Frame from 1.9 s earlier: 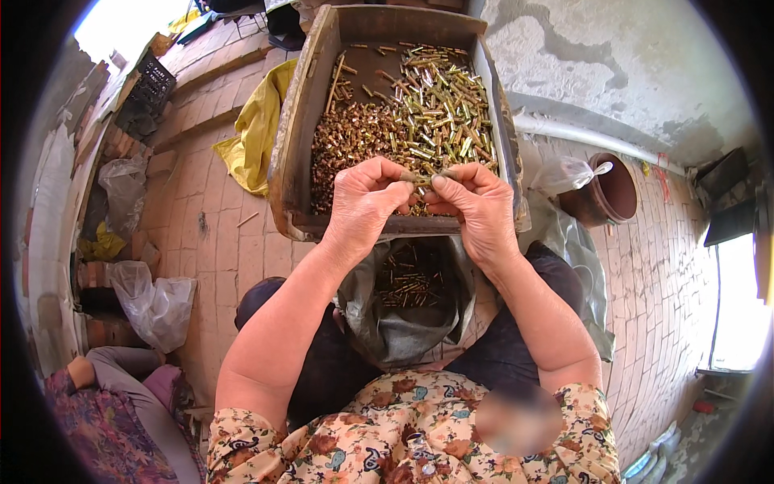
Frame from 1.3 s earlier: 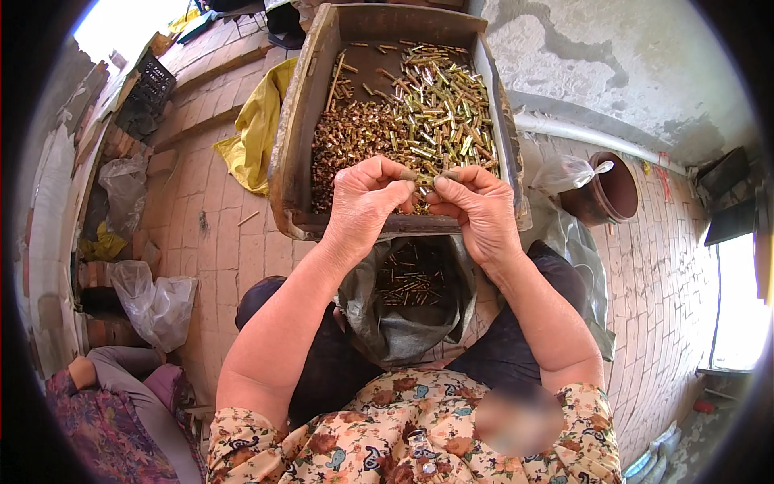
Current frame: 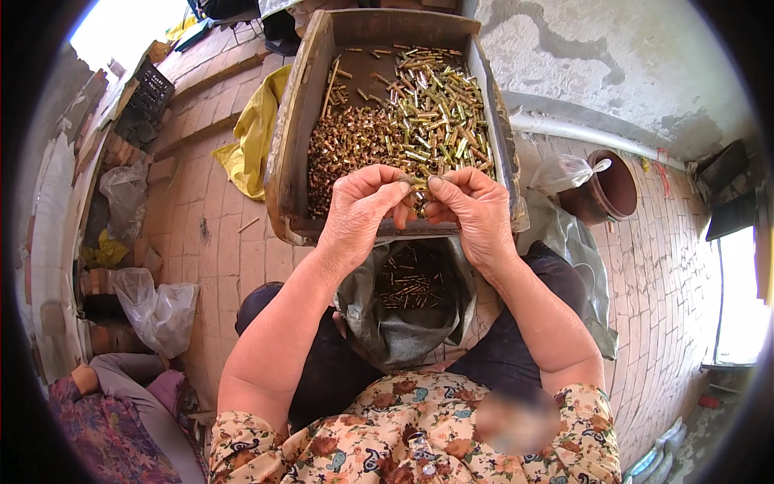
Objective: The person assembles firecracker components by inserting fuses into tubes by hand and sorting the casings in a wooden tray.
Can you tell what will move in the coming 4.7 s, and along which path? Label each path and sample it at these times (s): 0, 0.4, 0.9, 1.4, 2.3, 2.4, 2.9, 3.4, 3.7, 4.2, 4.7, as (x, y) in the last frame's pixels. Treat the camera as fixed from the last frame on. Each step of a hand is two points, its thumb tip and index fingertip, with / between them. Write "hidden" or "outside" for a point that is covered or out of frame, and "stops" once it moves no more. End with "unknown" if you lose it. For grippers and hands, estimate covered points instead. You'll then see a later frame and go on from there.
small brass-colored tube: (418, 183) (419, 190) (427, 207) (433, 213) hidden hidden hidden hidden hidden hidden hidden
small brass-colored tube: hidden hidden hidden hidden hidden hidden hidden hidden hidden (433, 143) (428, 173)
left hand: (404, 184)/(410, 185) (406, 191)/(409, 194) (415, 205)/(421, 205) (421, 215)/(426, 212) (439, 292)/(440, 283) (435, 284)/(435, 275) (375, 179)/(380, 170) (379, 185)/(388, 183) (383, 187)/(392, 182) (385, 171)/(392, 165) (401, 175)/(405, 172)
right hand: (439, 180)/(440, 183) (437, 182)/(439, 190) (441, 198)/(442, 204) (446, 204)/(443, 210) (432, 173)/(439, 131) (434, 164)/(437, 125) (432, 132)/(429, 102) (428, 188)/(417, 163) (440, 203)/(426, 197) (446, 154)/(436, 142) (441, 175)/(438, 167)

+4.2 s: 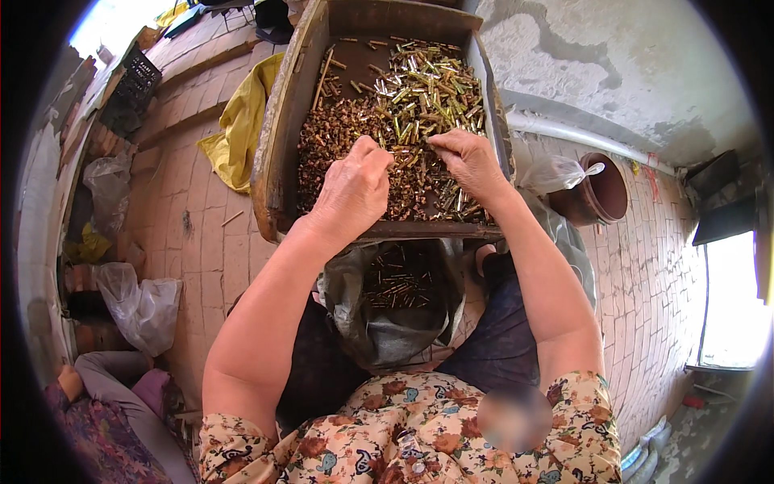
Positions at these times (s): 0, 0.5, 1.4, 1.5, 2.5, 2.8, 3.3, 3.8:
small brass-colored tube: (427, 140) (422, 173) (416, 178) (415, 179) (412, 194) (418, 194) stops
left hand: (377, 169)/(384, 164) (395, 175)/(399, 171) (397, 179)/(402, 177) (397, 180)/(402, 178) (401, 197)/(404, 192) stops
right hand: (440, 153)/(430, 140) (437, 176)/(433, 167) (431, 183)/(431, 175) (431, 183)/(431, 175) (428, 199)/(432, 189) (437, 194)/(443, 185) (435, 195)/(441, 187) (441, 199)/(439, 188)

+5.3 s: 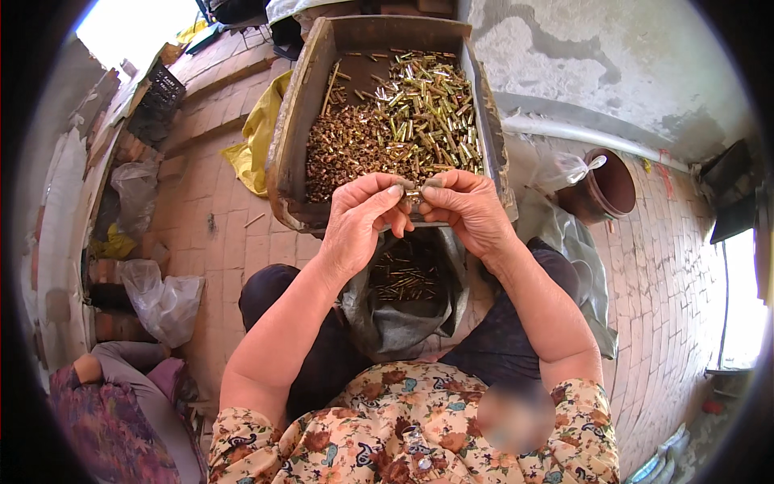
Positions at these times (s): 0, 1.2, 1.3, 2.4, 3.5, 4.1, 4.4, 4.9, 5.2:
thin wooden stick: (329, 88) (329, 88) (329, 88) (362, 104) (398, 168) (398, 183) (420, 162) (351, 74) (370, 113)
small brass-colored tube: (412, 192) (402, 211) (399, 211) (350, 188) (360, 152) (363, 164) (363, 165) hidden hidden
left hand: (398, 187)/(408, 189) (392, 188)/(395, 193) (388, 192)/(392, 196) (334, 171)/(354, 167) (347, 145)/(359, 136) (351, 154)/(359, 142) (366, 165)/(373, 153) (417, 285)/(417, 280) (420, 263)/(412, 260)
right hand: (432, 187)/(432, 185) (412, 144)/(409, 141) (402, 136)/(398, 131) (403, 105)/(401, 100) (438, 186)/(440, 182) (428, 198)/(434, 215) (448, 185)/(450, 199) (374, 92)/(370, 78) (403, 97)/(399, 85)

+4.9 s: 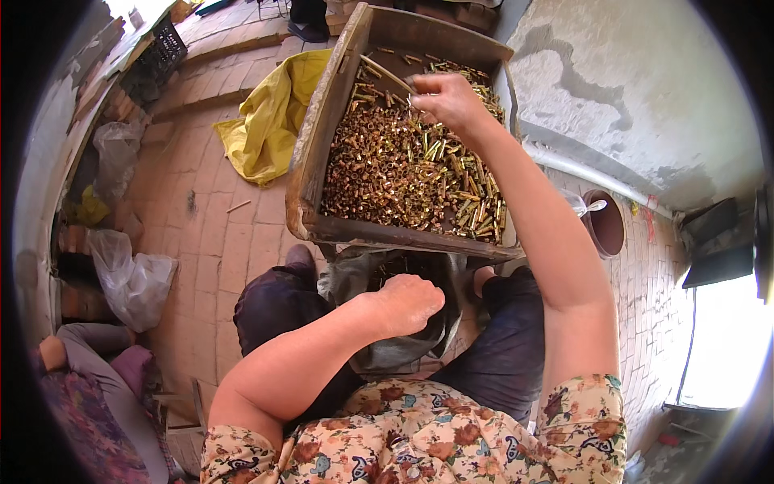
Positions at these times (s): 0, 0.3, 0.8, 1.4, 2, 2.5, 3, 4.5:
thin wooden stick: (388, 75) (399, 122) stops
small brass-colored tube: hidden hidden hidden (459, 194) (457, 196) (457, 195) (444, 206) (440, 213)
left hand: (421, 309)/(421, 304) (431, 291)/(422, 286) (419, 201)/(421, 196) (431, 195)/(439, 193) (437, 193)/(441, 186) (447, 196)/(448, 196) (442, 210)/(446, 200) (428, 214)/(431, 207)
right hand: (411, 101)/(406, 84) (441, 115)/(436, 100) (455, 191)/(449, 177) (477, 199)/(464, 188) (468, 198)/(461, 189) (467, 205)/(464, 198) (459, 214)/(455, 205) (455, 216)/(456, 210)

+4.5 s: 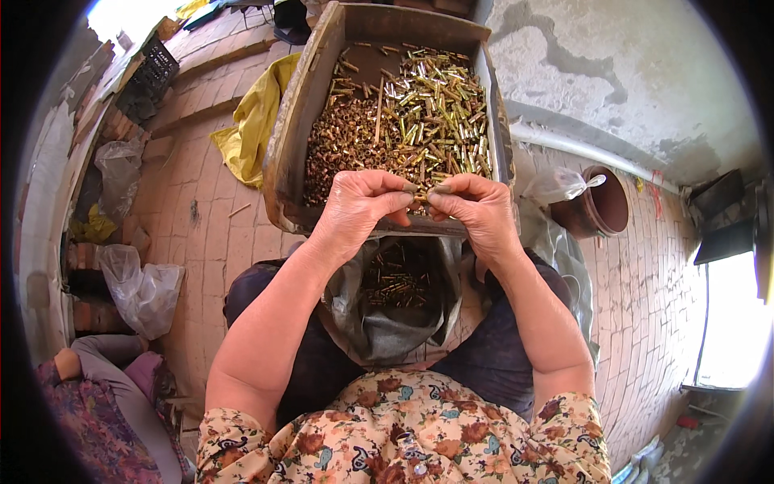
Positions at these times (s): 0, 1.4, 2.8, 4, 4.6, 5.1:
left hand: (408, 197)/(412, 190) (393, 185)/(400, 186) (401, 188)/(407, 184) (412, 186)/(420, 181) (409, 189)/(415, 189) (434, 178)/(433, 178)
right hand: (436, 197)/(438, 191) (448, 189)/(437, 178) (447, 179)/(446, 167) (454, 196)/(450, 177) (456, 198)/(453, 191) (452, 197)/(450, 190)

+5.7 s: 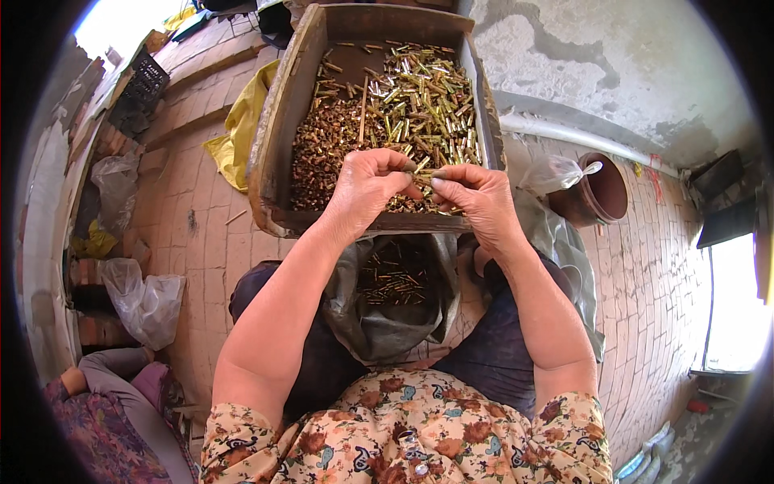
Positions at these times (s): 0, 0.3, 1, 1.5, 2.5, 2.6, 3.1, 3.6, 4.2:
small brass-colored tube: (423, 178) (421, 177) (425, 184) (420, 189) (417, 193) (419, 194) (421, 191) (423, 194) (428, 206)
left hand: (410, 177)/(415, 173) (406, 179)/(410, 174) (411, 192)/(413, 191) (409, 195)/(411, 188) (404, 195)/(405, 193) (406, 196)/(407, 194) (404, 190)/(410, 189) (408, 195)/(413, 189) (416, 206)/(423, 201)
right hand: (438, 182)/(434, 177) (437, 179)/(433, 175) (440, 173)/(439, 175) (437, 179)/(439, 179) (434, 191)/(433, 186) (438, 191)/(436, 186) (442, 186)/(440, 184) (442, 188)/(440, 191) (447, 198)/(445, 202)

